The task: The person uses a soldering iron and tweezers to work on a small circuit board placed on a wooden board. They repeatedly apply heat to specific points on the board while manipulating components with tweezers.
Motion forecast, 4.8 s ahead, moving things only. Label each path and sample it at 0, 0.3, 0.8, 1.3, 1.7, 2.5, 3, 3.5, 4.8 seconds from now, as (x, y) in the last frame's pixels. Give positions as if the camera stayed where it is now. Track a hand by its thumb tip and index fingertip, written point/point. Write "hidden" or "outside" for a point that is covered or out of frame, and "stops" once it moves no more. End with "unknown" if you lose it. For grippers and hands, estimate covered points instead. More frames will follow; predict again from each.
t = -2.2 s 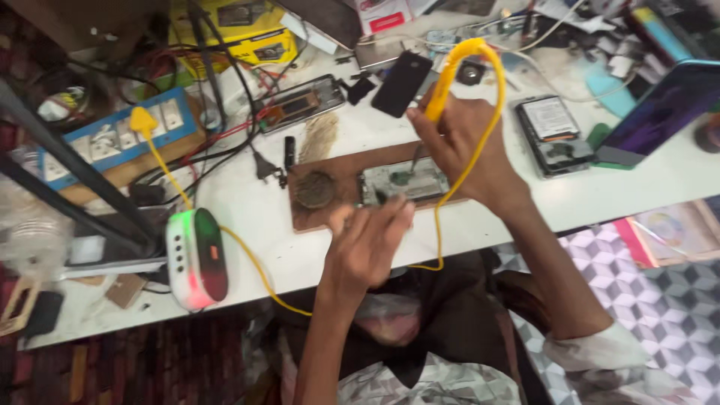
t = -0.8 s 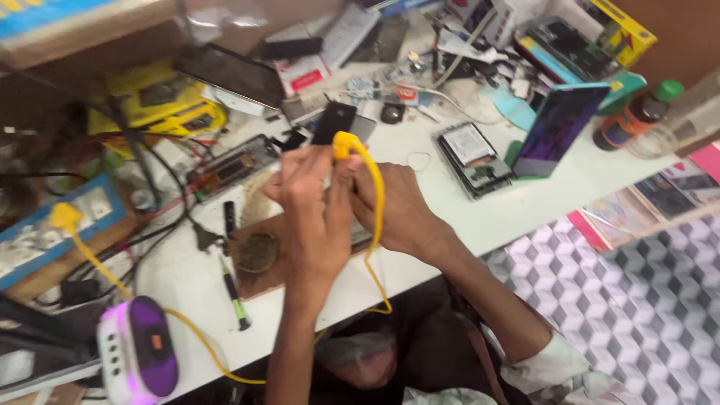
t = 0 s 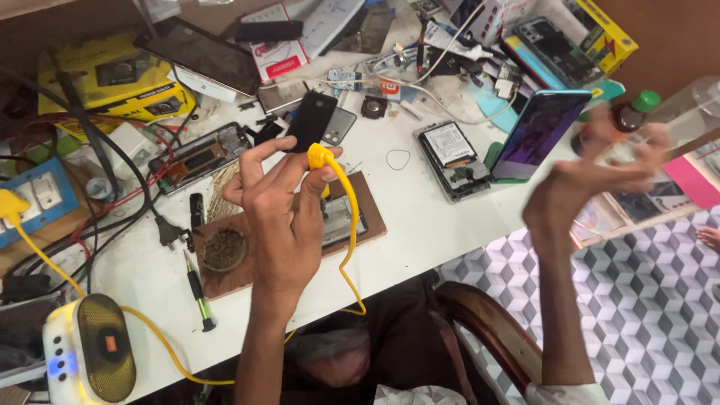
yellow soldering iron: (321, 166) (321, 163) (323, 166) (340, 192) (423, 281) (431, 223) (408, 213) (416, 201) (418, 210)
green and black screwdriver: (197, 289) (197, 289) (197, 289) (197, 289) (197, 289) (197, 289) (197, 289) (178, 303) (261, 211)
left hand: (330, 166)/(336, 151) (329, 160)/(333, 149) (329, 173)/(330, 164) (342, 192)/(354, 173) (426, 328)/(459, 310) (259, 329)/(225, 315) (215, 322)/(178, 330) (189, 325)/(169, 337) (264, 213)/(269, 199)
right hand: (566, 162)/(582, 123) (595, 148)/(639, 130) (607, 104)/(711, 67) (484, 227)/(506, 223) (416, 276)/(427, 241) (422, 220)/(430, 209) (390, 212)/(405, 196) (410, 199)/(417, 184) (418, 215)/(422, 201)

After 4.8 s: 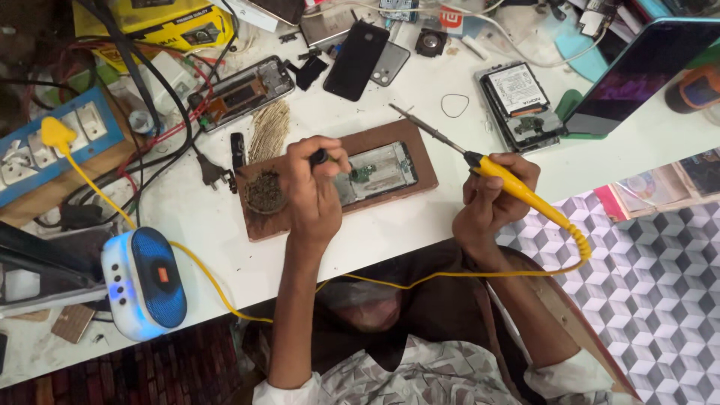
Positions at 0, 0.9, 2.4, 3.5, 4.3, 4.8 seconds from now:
yellow soldering iron: (495, 172) (489, 182) (465, 144) (478, 178) (455, 169) (408, 130)
left hand: (333, 162)/(335, 147) (347, 152)/(349, 131) (344, 160)/(348, 137) (338, 159)/(345, 139) (334, 164)/(345, 143) (333, 165)/(341, 139)
right hand: (497, 178)/(499, 162) (477, 170)/(475, 170) (437, 134)/(443, 150) (465, 162)/(463, 169) (437, 149)/(443, 162) (368, 133)/(383, 134)

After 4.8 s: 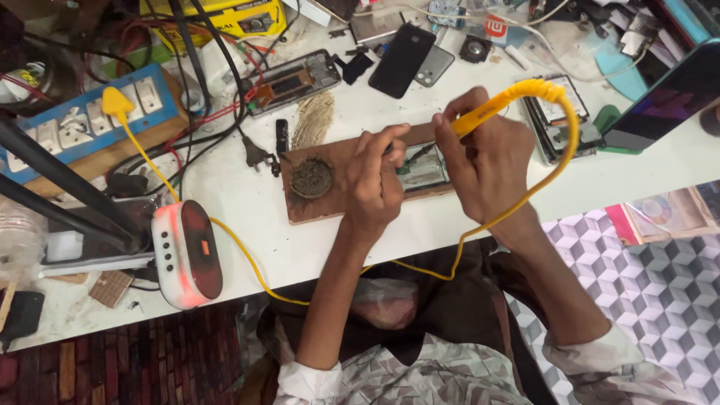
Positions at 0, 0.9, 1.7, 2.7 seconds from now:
yellow soldering iron: (475, 117) (449, 100) (466, 91) (449, 102)
green and black screwdriver: (390, 152) (404, 163) (355, 192) (357, 200)
left hand: (390, 148)/(403, 122) (400, 158)/(409, 140) (365, 224)/(384, 209) (485, 112)/(476, 92)
right hand: (436, 117)/(448, 120) (424, 111)/(440, 101) (438, 105)/(452, 117) (432, 154)/(439, 126)

